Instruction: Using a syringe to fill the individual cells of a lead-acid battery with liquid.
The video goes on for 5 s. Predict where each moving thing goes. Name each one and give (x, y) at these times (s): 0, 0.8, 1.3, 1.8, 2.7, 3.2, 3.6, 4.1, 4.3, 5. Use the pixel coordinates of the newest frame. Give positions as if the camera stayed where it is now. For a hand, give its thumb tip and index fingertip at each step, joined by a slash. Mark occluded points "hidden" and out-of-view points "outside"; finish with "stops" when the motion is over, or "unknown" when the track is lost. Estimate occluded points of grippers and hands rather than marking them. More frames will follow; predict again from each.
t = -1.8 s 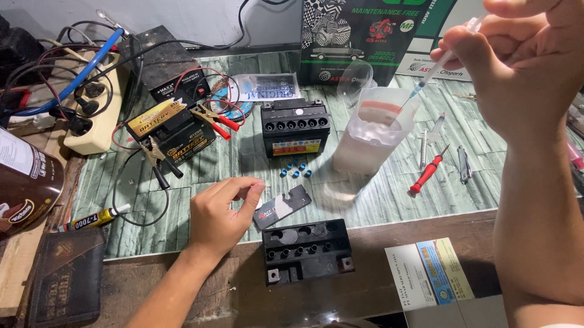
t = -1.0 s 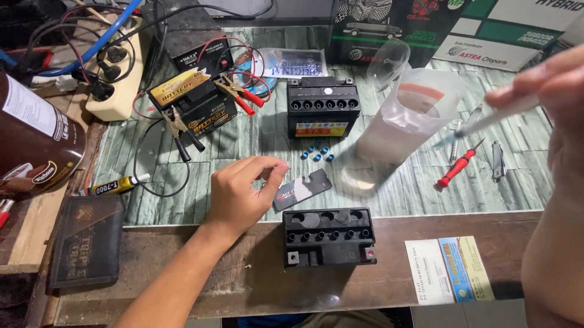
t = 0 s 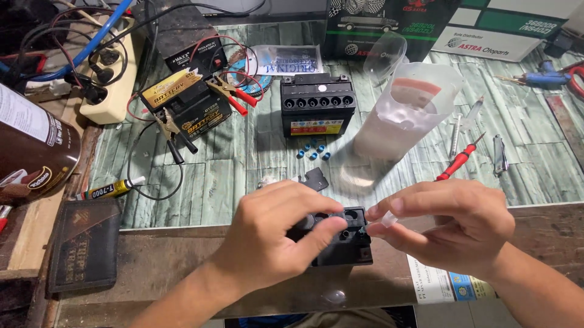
clear plastic syringe with white plunger: (383, 222) (384, 227) (387, 226) (396, 226) (402, 220) (403, 218) (403, 218) (402, 218) (401, 223) (395, 221)
left hand: (343, 221)/(338, 213) (376, 240)/(362, 229) (376, 240)/(359, 231) (376, 243)/(359, 232) (376, 253)/(372, 217) (306, 177)/(322, 201) (303, 177)/(326, 199) (302, 174)/(329, 197) (301, 175)/(328, 198) (377, 227)/(370, 216)
right hand: (370, 231)/(399, 206) (390, 230)/(390, 219) (396, 226)/(399, 217) (448, 211)/(442, 207) (393, 175)/(371, 190) (379, 235)/(353, 227) (373, 234)/(354, 225) (365, 234)/(364, 231) (364, 241)/(366, 234) (366, 240)/(371, 230)

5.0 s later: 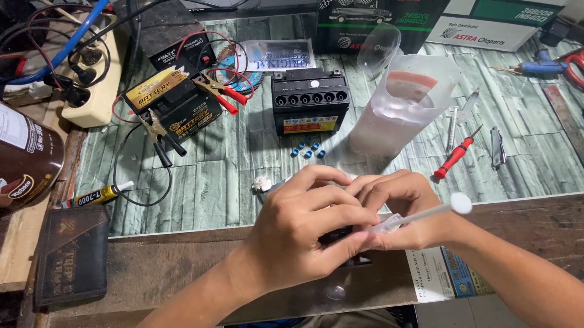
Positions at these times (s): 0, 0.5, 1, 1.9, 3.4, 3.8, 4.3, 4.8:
clear plastic syringe with white plunger: (392, 223) (389, 224) (387, 220) (390, 225) outside outside stops
left hand: (373, 230)/(366, 219) (373, 230)/(368, 221) (370, 226)/(371, 222) (371, 227)/(359, 219) (278, 153)/(283, 153) stops
right hand: (363, 244)/(368, 232) (363, 236)/(364, 234) (362, 242)/(357, 235) (375, 242)/(391, 189) outside outside outside outside

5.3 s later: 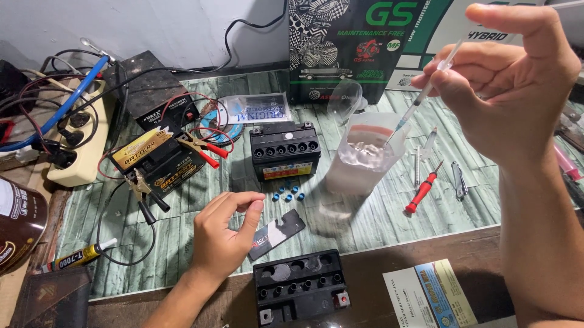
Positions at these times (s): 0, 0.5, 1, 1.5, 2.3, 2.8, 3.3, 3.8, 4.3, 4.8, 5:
clear plastic syringe with white plunger: (437, 74) (435, 77) (431, 96) (331, 258) (327, 277) (329, 275) (336, 270) (336, 273) (332, 265) stops
left hand: (257, 203)/(262, 202) (258, 203)/(261, 202) (257, 205)/(262, 203) (257, 212)/(263, 210) (323, 281)/(321, 279) (326, 279)/(323, 279) (325, 277)/(321, 277) (326, 279)/(324, 279) (327, 295)/(324, 274) (326, 283)/(318, 275) (328, 282)/(325, 278)
right hand: (433, 64)/(473, 21) (435, 63)/(467, 41) (454, 79)/(464, 48) (333, 259)/(341, 238) (332, 297)/(321, 282) (330, 295)/(330, 272) (356, 271)/(350, 256) (360, 297)/(338, 252) (412, 252)/(356, 216) (344, 291)/(311, 250) (321, 291)/(309, 275)

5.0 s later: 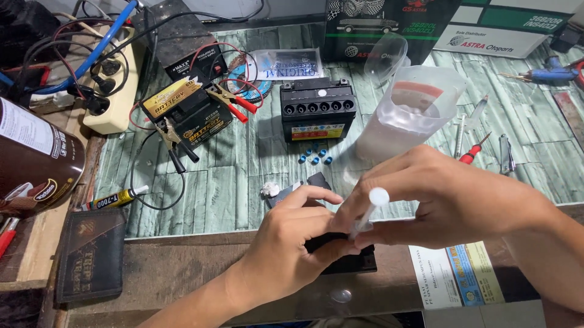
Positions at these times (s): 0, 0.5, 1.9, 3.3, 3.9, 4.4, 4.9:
clear plastic syringe with white plunger: (363, 224) (533, 66) (500, 45) (483, 61) (514, 86) (376, 210) (346, 244)
left hand: (360, 242)/(356, 238) (278, 178)/(309, 165) (273, 160)/(296, 159) (273, 160)/(296, 160) (274, 164)/(298, 163) (318, 213)/(322, 211) (349, 251)/(348, 236)
right hand: (356, 248)/(345, 230) (552, 40)/(535, 55) (492, 47)/outside (490, 39)/(540, 13) (566, 56)/(536, 49) (365, 223)/(382, 195) (348, 250)/(349, 239)

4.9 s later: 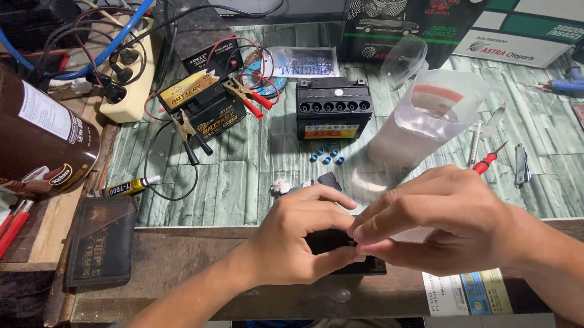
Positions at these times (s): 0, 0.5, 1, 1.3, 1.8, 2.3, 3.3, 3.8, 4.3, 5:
clear plastic syringe with white plunger: (358, 244) (367, 242) (376, 240) (380, 238) (387, 239) (363, 270) (360, 249) (383, 252) (374, 238) (371, 228)
left hand: (364, 251)/(362, 236) (365, 244)/(368, 244) (367, 249)/(372, 242) (368, 246)/(366, 244) (366, 250)/(370, 243) (266, 158)/(306, 175) (292, 168)/(305, 190) (375, 252)/(372, 237) (375, 251)/(375, 237) (368, 242)/(362, 233)
right hand: (365, 250)/(367, 239) (371, 255)/(369, 249) (375, 258)/(407, 239) (390, 266)/(425, 242) (413, 302)/(411, 190) (369, 184)/(359, 206) (365, 245)/(353, 242) (368, 257)/(363, 243) (360, 246)/(365, 244) (360, 244)/(359, 240)

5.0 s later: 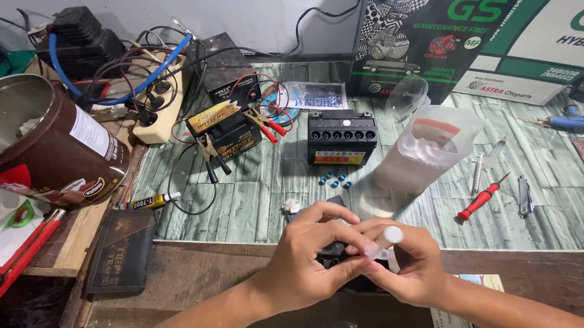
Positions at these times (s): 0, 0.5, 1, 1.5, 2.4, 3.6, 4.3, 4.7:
clear plastic syringe with white plunger: (375, 249) (379, 251) (377, 253) (379, 256) (382, 259) (381, 260) (391, 252) (420, 245)
left hand: (371, 258)/(365, 249) (367, 255)/(367, 248) (371, 260)/(372, 252) (369, 258)/(369, 250) (368, 259)/(368, 251) (369, 264)/(369, 250) (374, 261)/(364, 255) (354, 257)/(354, 259)
right hand: (363, 262)/(363, 258) (370, 263)/(357, 255) (363, 262)/(360, 257) (368, 265)/(362, 256) (368, 263)/(361, 258) (365, 268)/(368, 255) (385, 270)/(425, 230) (407, 250)/(519, 215)

